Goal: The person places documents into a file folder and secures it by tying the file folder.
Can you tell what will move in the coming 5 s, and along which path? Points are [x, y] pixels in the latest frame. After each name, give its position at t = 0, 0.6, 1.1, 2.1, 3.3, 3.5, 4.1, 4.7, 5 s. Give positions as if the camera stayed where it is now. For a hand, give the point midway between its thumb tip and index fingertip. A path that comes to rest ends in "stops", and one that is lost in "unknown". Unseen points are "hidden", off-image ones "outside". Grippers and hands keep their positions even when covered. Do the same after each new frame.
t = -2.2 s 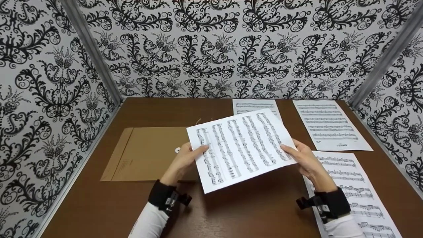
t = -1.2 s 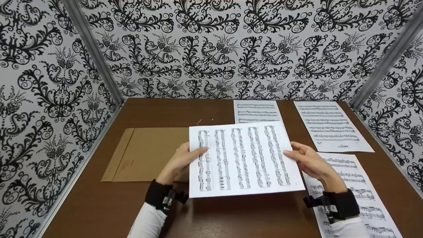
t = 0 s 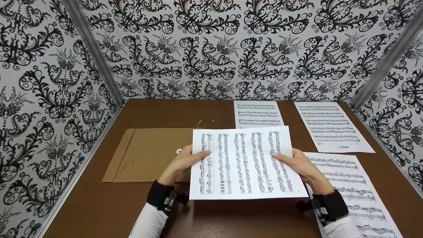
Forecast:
sheet music page: [245, 161] [245, 161] [243, 154] [243, 148] stops
left hand: [213, 153] [210, 153] [200, 151] [203, 150] [203, 149] [203, 149] [202, 151] stops
right hand: [273, 156] [273, 156] [271, 150] [268, 141] [267, 138] [266, 138] [267, 138] [263, 139] [264, 139]

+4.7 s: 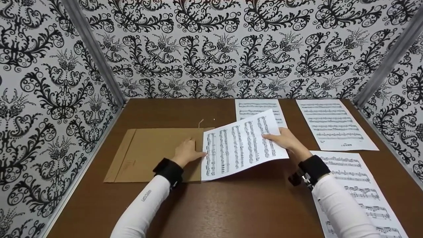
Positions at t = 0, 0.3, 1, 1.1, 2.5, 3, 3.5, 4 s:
sheet music page: [243, 146] [243, 145] [241, 140] [241, 141] [233, 148] [230, 149] [228, 151] [226, 151]
right hand: [264, 137] [265, 138] [266, 137] [266, 137] [252, 142] [245, 144] [241, 146] [236, 146]

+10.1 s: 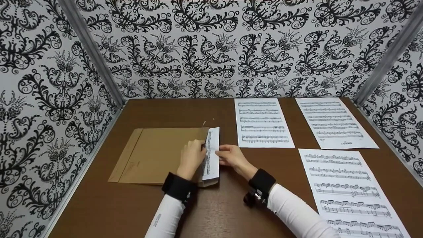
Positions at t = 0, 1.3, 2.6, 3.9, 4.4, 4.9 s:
right hand: [217, 153] [210, 153] [202, 155] [204, 155] [215, 155] [219, 153]

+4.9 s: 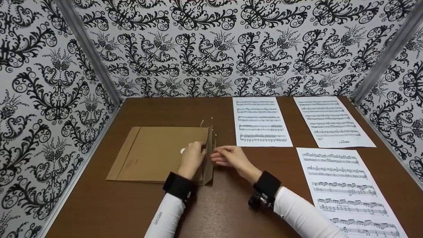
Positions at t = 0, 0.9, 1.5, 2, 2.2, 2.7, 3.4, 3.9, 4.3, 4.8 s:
sheet music page: [260, 120] [260, 120] [260, 120] [260, 120] [260, 120] [260, 121] [262, 125] [263, 130] [263, 134] [263, 140]
left hand: [206, 150] [211, 145] [234, 149] [248, 159] [250, 159] [251, 158] [249, 163] [249, 171] [250, 177] [251, 187]
right hand: [217, 152] [234, 149] [258, 148] [276, 146] [278, 148] [278, 150] [279, 157] [281, 165] [283, 170] [285, 177]

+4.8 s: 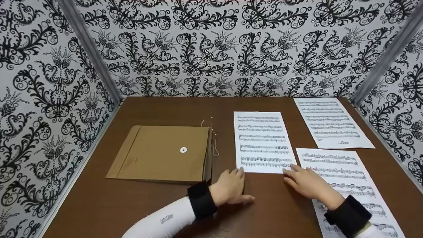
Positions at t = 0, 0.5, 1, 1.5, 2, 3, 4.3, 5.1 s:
sheet music page: [263, 140] [263, 146] [263, 151] [264, 155] stops
left hand: [250, 187] [250, 196] [249, 204] [249, 209] [250, 213] [241, 184] stops
right hand: [284, 177] [286, 186] [285, 193] [286, 199] [288, 201] [290, 162] [294, 151] [282, 155]

